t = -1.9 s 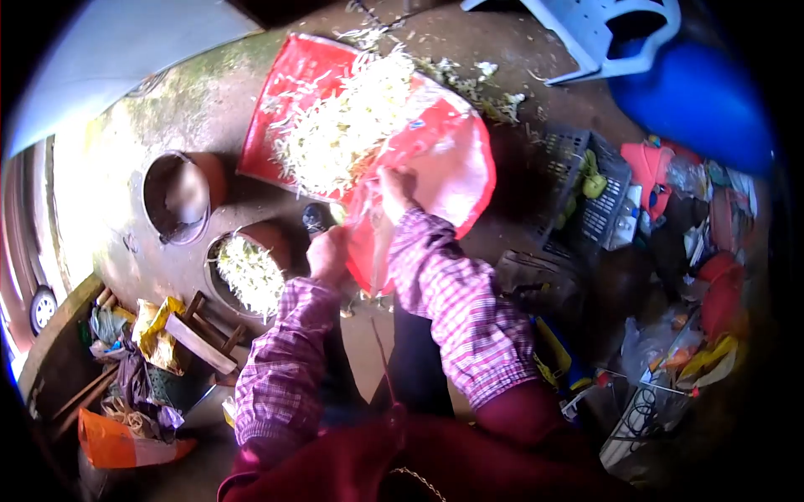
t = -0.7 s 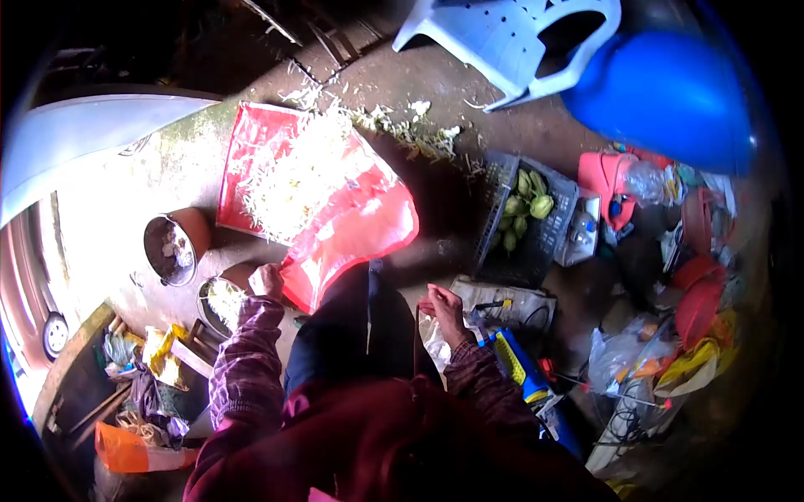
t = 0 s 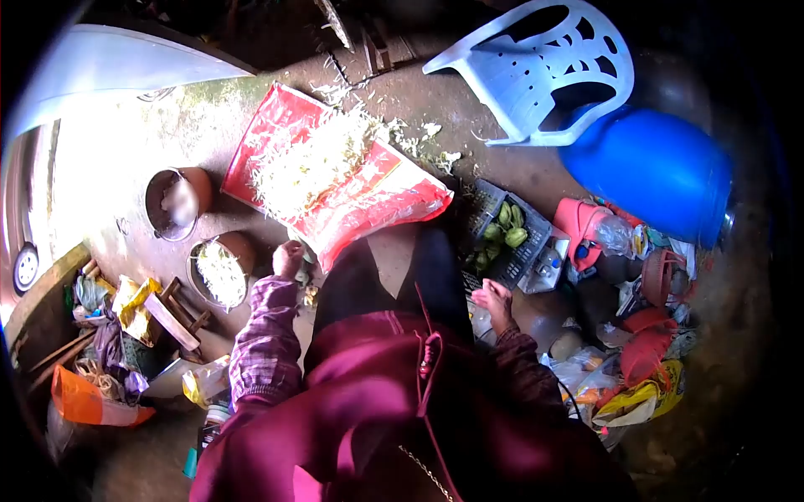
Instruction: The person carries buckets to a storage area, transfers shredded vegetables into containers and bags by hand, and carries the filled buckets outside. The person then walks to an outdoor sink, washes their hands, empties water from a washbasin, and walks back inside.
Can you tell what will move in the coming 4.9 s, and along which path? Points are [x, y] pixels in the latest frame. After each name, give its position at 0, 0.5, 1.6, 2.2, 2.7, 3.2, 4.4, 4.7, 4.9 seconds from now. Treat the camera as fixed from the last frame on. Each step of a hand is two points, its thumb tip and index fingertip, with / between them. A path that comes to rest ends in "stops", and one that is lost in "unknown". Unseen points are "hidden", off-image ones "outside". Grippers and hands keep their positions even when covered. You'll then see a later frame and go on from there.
left hand: [300, 249]/[301, 248] [314, 315]/[315, 316] [295, 279]/[297, 282] [304, 305]/[308, 308] [320, 293]/[323, 293] [395, 267]/[394, 266] [349, 325]/[352, 323] [363, 330]/[365, 328] [363, 328]/[364, 326]
right hand: [487, 280]/[481, 284] [555, 234]/[548, 235] [532, 253]/[524, 257] [537, 218]/[531, 218] [554, 211]/[550, 212] [583, 139]/[578, 145] [539, 156]/[535, 157] [521, 137]/[517, 136] [511, 132]/[507, 135]

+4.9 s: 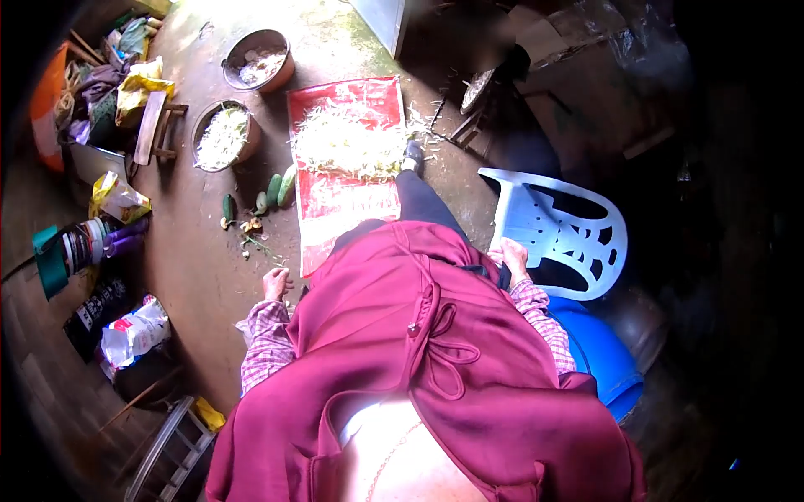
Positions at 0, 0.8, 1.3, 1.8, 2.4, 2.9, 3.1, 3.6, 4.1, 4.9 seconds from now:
left hand: [287, 268]/[288, 269] [321, 228]/[321, 231] [376, 197]/[374, 198] [352, 254]/[352, 255] [327, 302]/[331, 303] [345, 275]/[348, 277] [321, 244]/[323, 247] [328, 220]/[330, 222] [338, 242]/[340, 246] [418, 173]/[416, 177]
right hand: [505, 238]/[500, 239] [529, 233]/[524, 235] [519, 149]/[515, 156] [473, 104]/[467, 109] outside [515, 156]/[511, 154] [525, 175]/[523, 175] [519, 173]/[516, 175] [487, 144]/[483, 143] [431, 135]/[431, 133]

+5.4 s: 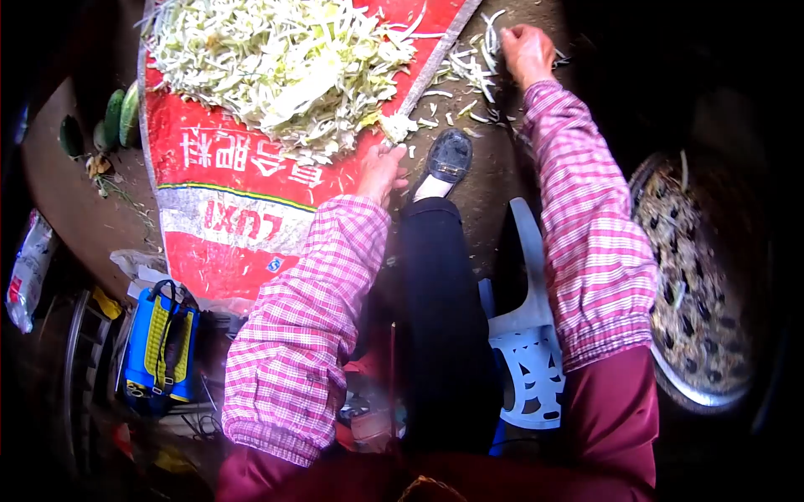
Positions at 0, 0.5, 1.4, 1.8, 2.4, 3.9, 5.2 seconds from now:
handful of loose vegetable shreds: [470, 65] [443, 77] [468, 92] [433, 102] [428, 114] [436, 110] [363, 128]
left hand: [402, 148]/[395, 151] [403, 98]/[408, 105] [414, 122]/[415, 127] [414, 98]/[424, 107] [317, 160]/[328, 158] [431, 120]/[419, 103] [366, 125]/[357, 108]
right hand: [503, 32]/[511, 35] [440, 53]/[446, 48] [499, 48]/[507, 50] [438, 97]/[445, 97] [466, 103]/[466, 103] [471, 76]/[476, 76] [382, 125]/[378, 116]

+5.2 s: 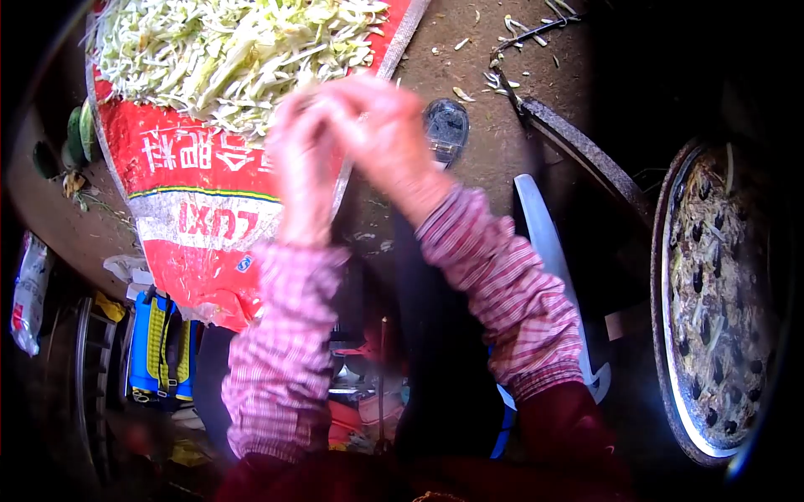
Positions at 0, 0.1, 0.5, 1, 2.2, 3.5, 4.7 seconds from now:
red and white woven sack: [232, 125] [232, 125] [232, 125] [232, 125] [104, 303] hidden hidden
pile of shredded pale green vegetables: [236, 56] [236, 56] [236, 56] [236, 56] [92, 166] hidden hidden
handful of loose vegetable shreds: [312, 110] [223, 119] hidden hidden hidden hidden hidden
left hand: [319, 105]/[308, 85] [236, 146]/[229, 132] [287, 207]/[285, 202] [183, 266]/[168, 252] [185, 457]/[172, 448] unknown
right hand: [334, 103]/[329, 93] [277, 132]/[273, 107] [460, 98]/[472, 96] outside [135, 331]/[107, 296] unknown

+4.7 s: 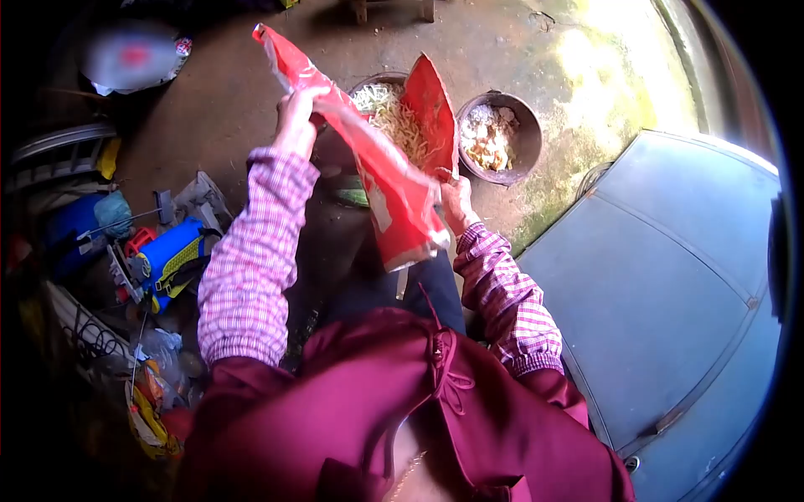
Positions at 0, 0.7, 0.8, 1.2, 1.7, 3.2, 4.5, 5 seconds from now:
red and white woven sack: [392, 157] [384, 138] [386, 143] [373, 152] [344, 166] [399, 110] [354, 105] [352, 103]
pile of shredded pale green vegetables: [397, 125] [392, 149] [391, 152] [388, 163] [388, 165] hidden [399, 130] [397, 144]
left hand: [323, 89]/[322, 84] [367, 232]/[361, 179] [372, 248]/[366, 194] [309, 221]/[314, 218] [266, 207]/[269, 203] [399, 165]/[398, 156] [280, 64]/[274, 47] [274, 87]/[262, 70]
right hand: [437, 178]/[432, 173] [437, 177]/[436, 167] [433, 177]/[433, 168] [451, 179]/[456, 171] [487, 184]/[484, 179] [387, 214]/[396, 198] [419, 164]/[413, 152] [427, 200]/[420, 196]

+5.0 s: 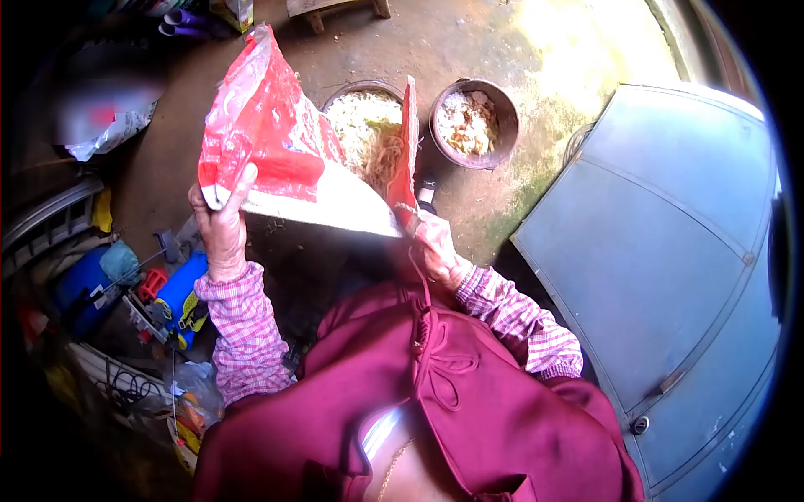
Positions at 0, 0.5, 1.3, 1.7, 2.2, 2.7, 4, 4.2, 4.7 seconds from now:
red and white woven sack: [320, 163] [304, 170] [286, 177] [330, 181] [350, 172] [314, 160] [313, 166] [318, 159] [306, 163]
pile of shredded pale green vegetables: [377, 153] [371, 155] [369, 128] stops
left hand: [249, 175]/[233, 164] [235, 218]/[208, 200] [210, 248]/[182, 221] [313, 275]/[285, 229] [322, 230]/[313, 215] [288, 238]/[283, 230] [310, 240]/[305, 234] [307, 231]/[301, 227] [286, 229]/[260, 213]
right hand: [406, 227]/[400, 222] [402, 250]/[392, 241] [389, 239]/[372, 214] [362, 254]/[350, 238] [327, 256]/[333, 251] [429, 180]/[424, 186] unknown

